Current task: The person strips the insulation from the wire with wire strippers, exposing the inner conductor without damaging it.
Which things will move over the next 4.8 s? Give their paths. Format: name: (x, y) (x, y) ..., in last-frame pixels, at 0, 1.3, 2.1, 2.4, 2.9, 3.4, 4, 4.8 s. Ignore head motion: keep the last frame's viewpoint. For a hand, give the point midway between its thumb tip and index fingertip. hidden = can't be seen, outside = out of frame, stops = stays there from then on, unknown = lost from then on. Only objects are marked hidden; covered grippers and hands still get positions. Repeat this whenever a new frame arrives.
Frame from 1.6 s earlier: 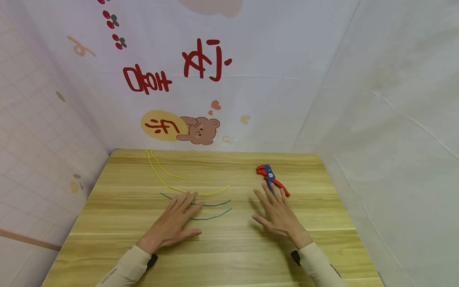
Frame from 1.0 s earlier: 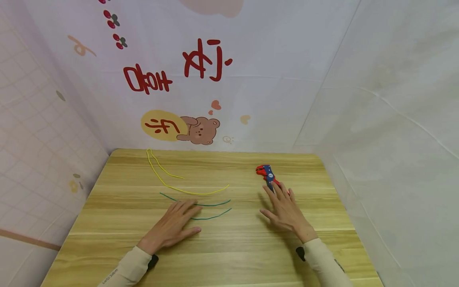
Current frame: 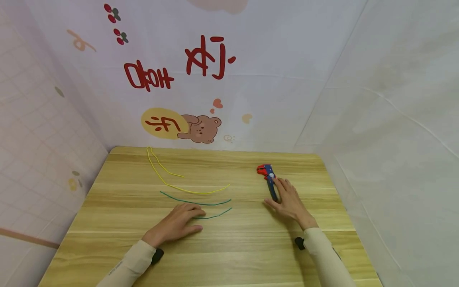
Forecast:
red and blue wire stripper: (271, 177) (271, 177) (273, 180) (275, 183) (277, 184) (278, 184) (274, 186) (266, 191)
short green wire: (204, 218) (204, 223) (203, 226) (204, 225) (204, 221) (204, 217) (202, 205) (205, 199)
left hand: (202, 223) (204, 227) (202, 228) (203, 228) (203, 225) (204, 220) (201, 208) (203, 204)
right hand: (270, 190) (273, 186) (276, 189) (278, 191) (278, 194) (278, 195) (273, 195) (258, 201)

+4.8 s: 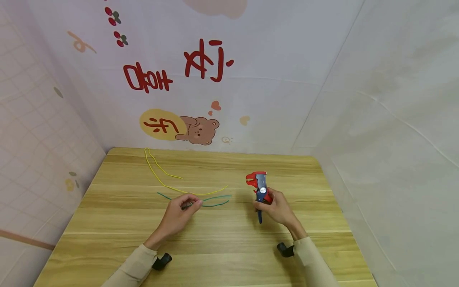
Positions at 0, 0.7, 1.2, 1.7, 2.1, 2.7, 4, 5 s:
red and blue wire stripper: (263, 192) (257, 196) (257, 196) (256, 199) (253, 200) (251, 200) stops
short green wire: (202, 200) (205, 196) (201, 193) (200, 190) (200, 189) (201, 190) (205, 193) (207, 194)
left hand: (201, 205) (203, 201) (200, 197) (198, 195) (197, 194) (199, 195) (203, 198) (204, 199)
right hand: (255, 202) (249, 205) (249, 202) (247, 209) (244, 210) (241, 211) (237, 214) (238, 215)

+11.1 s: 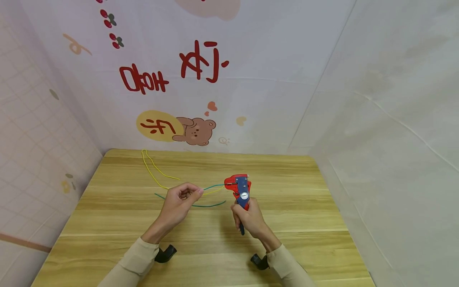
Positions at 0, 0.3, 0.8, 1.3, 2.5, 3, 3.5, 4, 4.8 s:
red and blue wire stripper: (244, 197) (244, 197) (244, 198) (244, 198) (246, 199) (248, 199) (249, 200) (251, 201) (256, 200)
right hand: (233, 214) (233, 214) (232, 213) (232, 214) (235, 215) (236, 214) (238, 215) (238, 215) (242, 213)

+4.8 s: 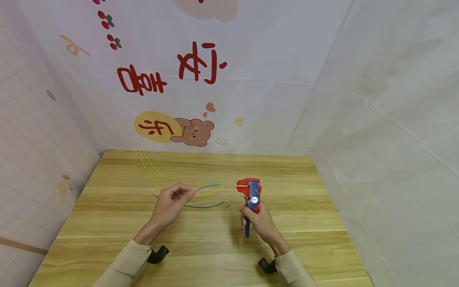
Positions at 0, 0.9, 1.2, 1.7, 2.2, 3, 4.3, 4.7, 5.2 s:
red and blue wire stripper: (254, 201) (259, 203) (261, 203) (262, 204) (264, 203) (272, 203) (279, 206) stops
short green wire: (195, 191) (196, 191) (195, 191) (196, 191) (196, 192) (198, 192) (204, 183) (207, 181) (209, 179)
left hand: (193, 195) (194, 195) (193, 195) (194, 195) (194, 196) (197, 196) (204, 187) (208, 183) (213, 181)
right hand: (240, 214) (246, 214) (247, 214) (248, 213) (251, 212) (259, 211) (266, 212) stops

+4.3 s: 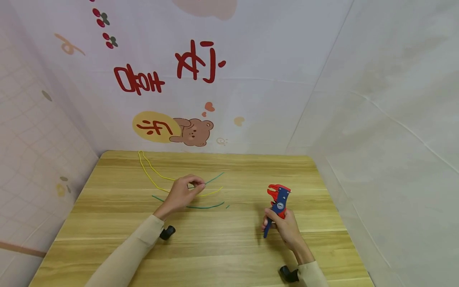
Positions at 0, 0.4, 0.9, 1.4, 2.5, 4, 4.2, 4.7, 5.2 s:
left hand: (204, 188) (207, 184) (212, 182) (213, 180) (209, 181) (211, 177) (210, 176) (207, 178) (201, 183)

